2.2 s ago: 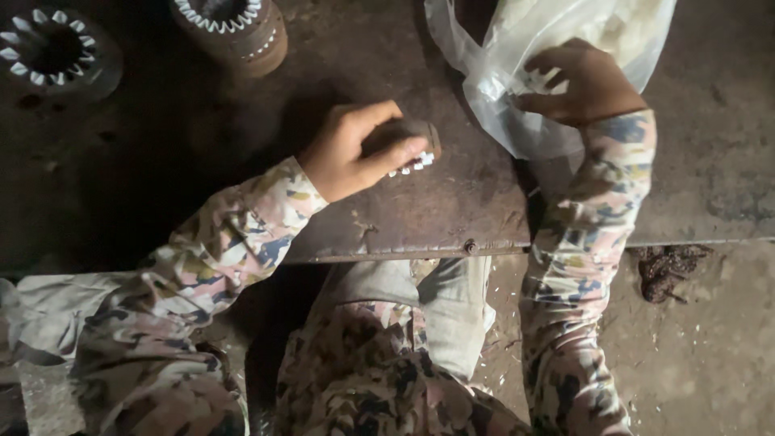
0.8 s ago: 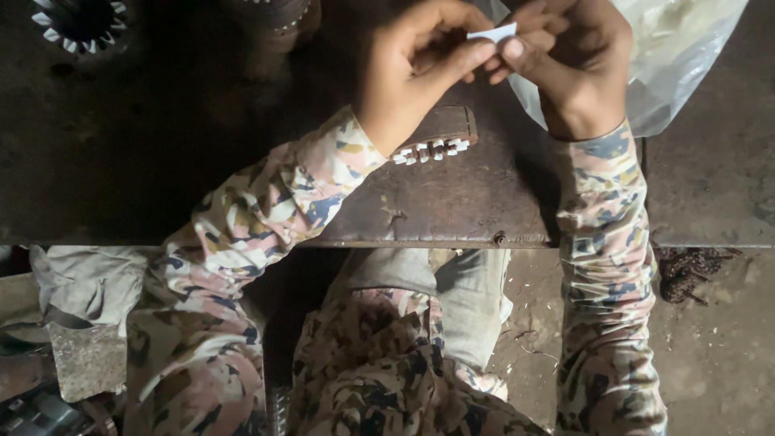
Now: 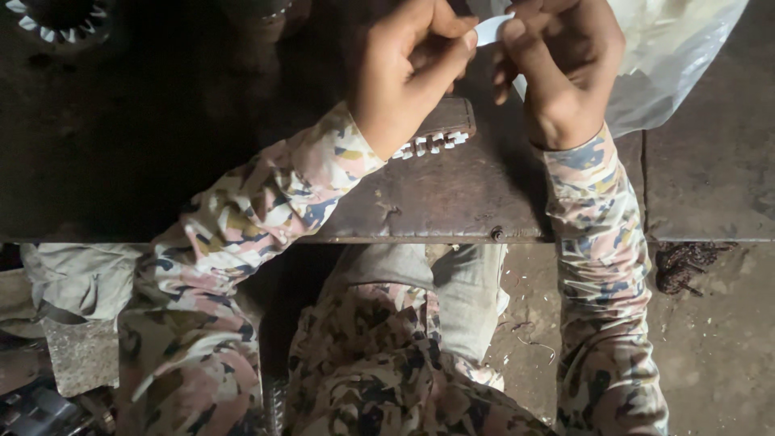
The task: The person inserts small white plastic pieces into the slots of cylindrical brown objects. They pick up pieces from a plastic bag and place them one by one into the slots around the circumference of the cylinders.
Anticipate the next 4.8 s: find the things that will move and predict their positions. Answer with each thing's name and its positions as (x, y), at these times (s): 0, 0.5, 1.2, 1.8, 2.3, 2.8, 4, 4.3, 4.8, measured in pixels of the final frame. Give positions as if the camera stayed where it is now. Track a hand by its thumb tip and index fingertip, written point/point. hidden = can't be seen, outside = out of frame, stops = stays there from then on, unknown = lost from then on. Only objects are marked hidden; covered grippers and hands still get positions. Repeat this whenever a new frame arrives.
short brown slotted cylinder: (436, 126) (436, 126) (436, 126) (405, 114) (419, 99) (415, 104) (419, 108) stops
small white plastic piece: (490, 29) (482, 37) (530, 18) (433, 126) (437, 119) (436, 121) (438, 123) (438, 123) hidden
left hand: (472, 39)/(455, 43) (465, 46)/(451, 36) (474, 172)/(494, 122) (436, 60)/(431, 57) (472, 46)/(476, 35) (455, 48)/(464, 22) (452, 64)/(452, 43) (452, 64)/(459, 38) (460, 70)/(470, 41)
right hand: (517, 25)/(529, 17) (481, 54)/(496, 34) (535, 31)/(547, 10) (448, 140)/(447, 124) (452, 126)/(443, 116) (442, 143)/(457, 121) (449, 133)/(453, 119) (450, 133)/(458, 119) (452, 134)/(442, 117)

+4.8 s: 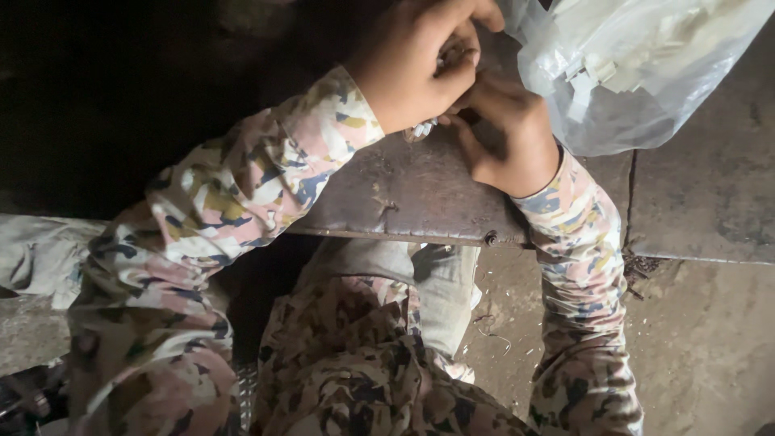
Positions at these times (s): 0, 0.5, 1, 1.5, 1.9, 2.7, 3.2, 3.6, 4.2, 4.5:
short brown slotted cylinder: (431, 90) (434, 93) (454, 94) (461, 93) (461, 73) (464, 80) (464, 80) (464, 80) (464, 80) (438, 47)
small white plastic piece: hidden hidden hidden hidden hidden outside outside (484, 17) outside (482, 76)
left hand: (475, 53)/(491, 22) (472, 57)/(490, 29) (501, 93)/(526, 46) (507, 114)/(534, 68) (516, 98)/(536, 35) outside (478, 8)/(450, 13) (460, 15)/(436, 5) (513, 101)/(538, 2) outside
right hand: (457, 124)/(451, 104) (451, 117)/(476, 101) (584, 81)/(604, 63) (634, 49)/(629, 38) (620, 39)/(635, 11) outside outside (494, 32)/outside outside (495, 84)/(497, 69)

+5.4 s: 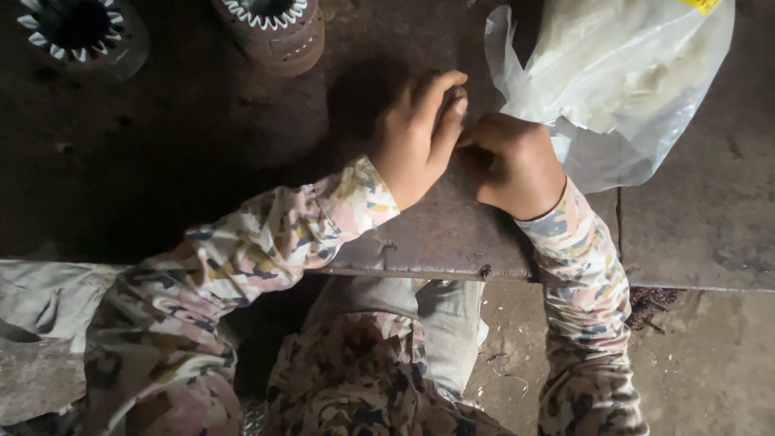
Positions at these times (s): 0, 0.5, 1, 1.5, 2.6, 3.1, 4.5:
short brown slotted cylinder: (441, 125) (439, 126) (435, 129) (435, 129) (463, 137) (464, 146) (448, 159)
left hand: (460, 104)/(462, 75) (446, 94)/(445, 73) (446, 95)/(445, 76) (445, 96)/(447, 76) (482, 137)/(494, 114) (488, 158)/(498, 133) (449, 84)/(438, 81)
right hand: (467, 157)/(459, 140) (479, 164)/(469, 154) (468, 159)/(466, 146) (463, 159)/(462, 143) (548, 139)/(554, 114) (537, 149)/(548, 126) (495, 69)/(498, 67)

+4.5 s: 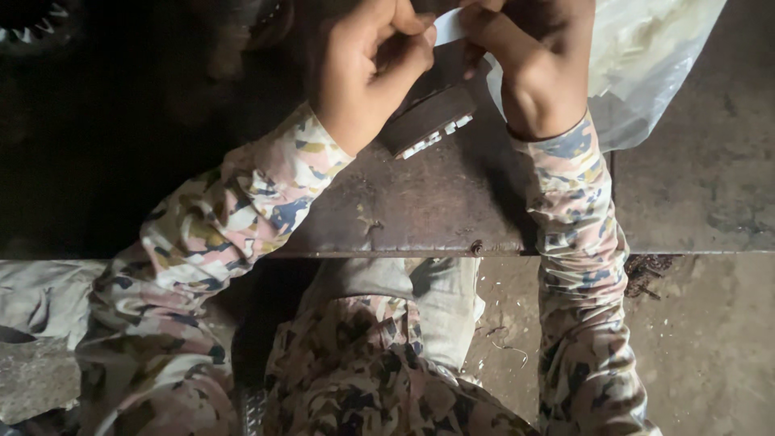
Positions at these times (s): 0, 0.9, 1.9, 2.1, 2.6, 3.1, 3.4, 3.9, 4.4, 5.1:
short brown slotted cylinder: (431, 122) (431, 122) (414, 86) (415, 91) (411, 91) (412, 96) (421, 95) (430, 91) (431, 101) (419, 88)
small white plastic piece: (448, 27) (524, 20) (450, 95) (438, 107) (435, 106) (432, 106) hidden hidden hidden hidden
left hand: (428, 40)/(415, 37) (465, 124)/(469, 93) (447, 67)/(430, 41) (447, 65)/(432, 36) (433, 53)/(430, 37) (430, 56)/(428, 39) (441, 61)/(440, 43) (452, 82)/(451, 60) (465, 76)/(455, 80) (460, 50)/(436, 62)
right hand: (476, 17)/(479, 13) (533, 49)/(546, 21) (445, 116)/(439, 93) (441, 122)/(445, 96) (458, 121)/(443, 104) (445, 115)/(449, 103) (452, 116)/(451, 110) (442, 116)/(468, 82) (564, 116)/(560, 103) (538, 77)/(546, 70)

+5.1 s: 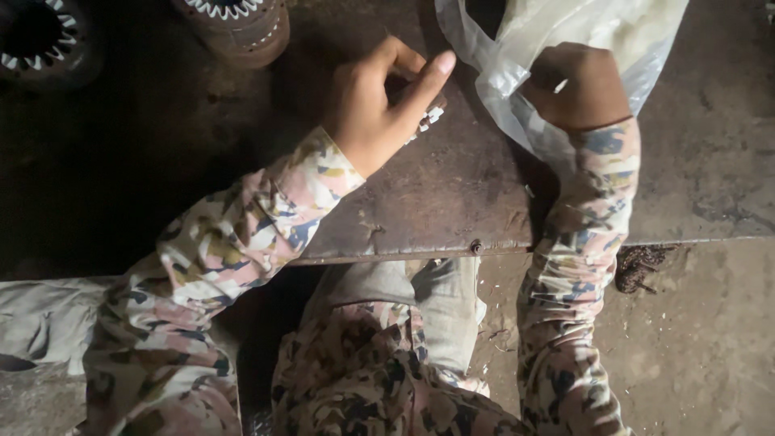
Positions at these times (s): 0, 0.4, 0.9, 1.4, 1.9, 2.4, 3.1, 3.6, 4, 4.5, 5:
short brown slotted cylinder: (412, 104) (414, 97) (402, 118) (402, 118) (402, 118) (402, 118) (402, 118) (379, 111) (389, 101) (389, 101) (386, 95)
small white plastic piece: hidden (565, 61) (466, 62) (428, 19) (441, 26) (448, 33) (416, 67) (440, 84) (414, 109) stops
left hand: (449, 66)/(426, 77) (454, 94)/(430, 72) (462, 92)/(449, 51) (403, 28)/(407, 11) (419, 44)/(419, 35) (434, 46)/(414, 54) (416, 45)/(398, 44) (402, 102)/(399, 65) (411, 61)/(405, 46) (413, 58)/(404, 41) (405, 45)/(399, 39)
right hand: (524, 86)/(532, 79) (571, 75)/(580, 68) (496, 65)/(496, 66) (453, 38)/(462, 26) (463, 35)/(468, 22) (474, 31)/(481, 31) (419, 76)/(423, 48) (452, 95)/(458, 83) (421, 124)/(428, 112) (423, 112)/(428, 106) (422, 110)/(419, 103)

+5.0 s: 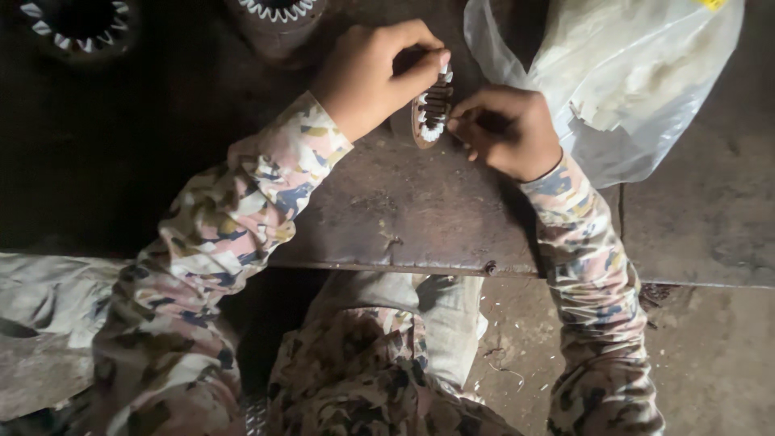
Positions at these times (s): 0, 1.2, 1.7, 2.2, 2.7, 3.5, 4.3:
short brown slotted cylinder: (425, 107) (419, 107) (422, 108) (429, 109) (438, 126) stops
left hand: (444, 60)/(438, 55) (441, 59)/(442, 48) (433, 59)/(442, 47) (448, 59)/(455, 49) (469, 105)/(469, 75) (452, 53)/(438, 82) (459, 50)/(461, 31)
right hand: (453, 125)/(450, 118) (457, 138)/(456, 123) (450, 131)/(457, 116) (442, 130)/(455, 128) (540, 141)/(544, 121) (539, 125)/(552, 107) (489, 40)/(500, 25)

